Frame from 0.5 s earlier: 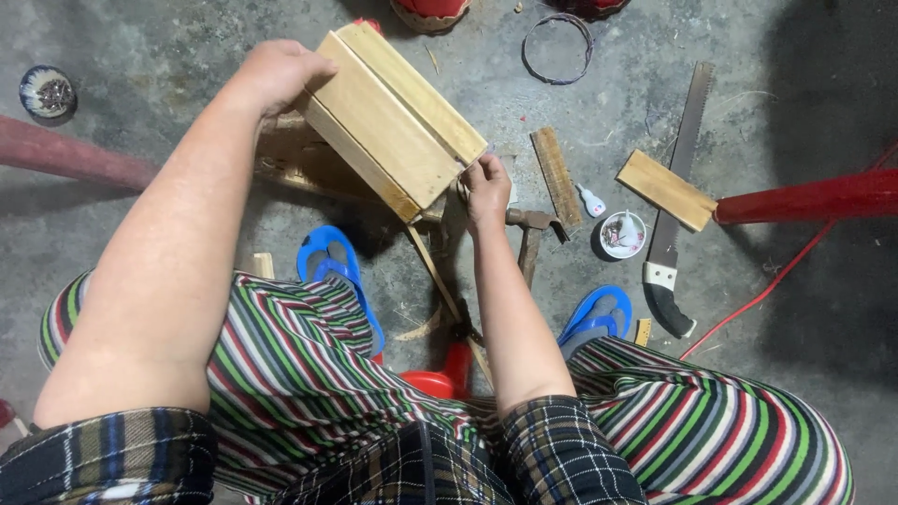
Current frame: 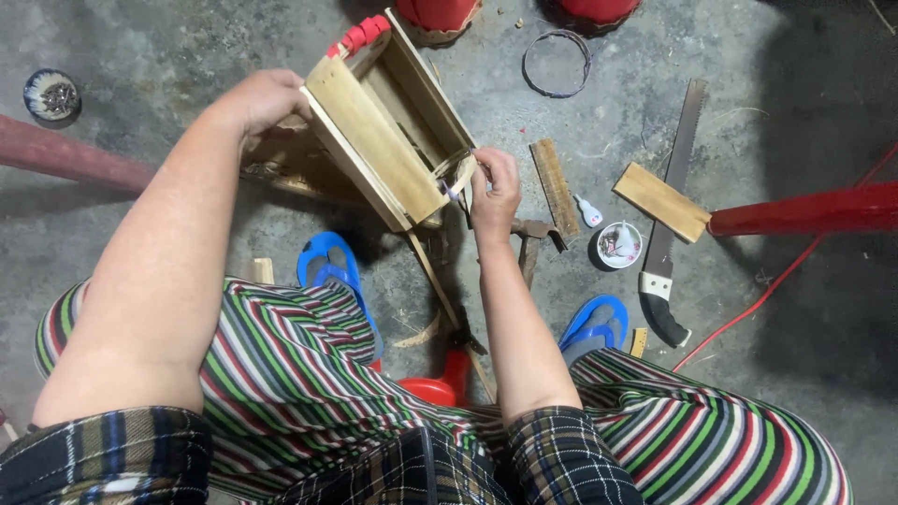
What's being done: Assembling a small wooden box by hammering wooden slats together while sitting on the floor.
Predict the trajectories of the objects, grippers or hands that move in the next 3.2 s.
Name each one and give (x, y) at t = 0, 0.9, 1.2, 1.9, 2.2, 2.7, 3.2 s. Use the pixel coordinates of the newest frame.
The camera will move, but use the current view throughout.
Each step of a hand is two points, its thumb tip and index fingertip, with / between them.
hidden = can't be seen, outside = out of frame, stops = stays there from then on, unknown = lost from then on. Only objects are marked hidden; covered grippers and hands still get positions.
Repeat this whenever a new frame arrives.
wooden slat box frame: (389, 123) (366, 150) (364, 151) (362, 153) (366, 124) (376, 119) (376, 121)
left hand: (303, 118)/(319, 102) (288, 150)/(298, 134) (314, 137)/(312, 119) (328, 65)/(300, 109) (300, 43)/(303, 97) (294, 52)/(287, 84) (309, 68)/(285, 92)
right hand: (474, 164)/(473, 154) (434, 200)/(421, 186) (428, 204)/(428, 188) (405, 203)/(410, 191) (407, 200)/(415, 192) (429, 197)/(427, 178) (431, 206)/(433, 206)

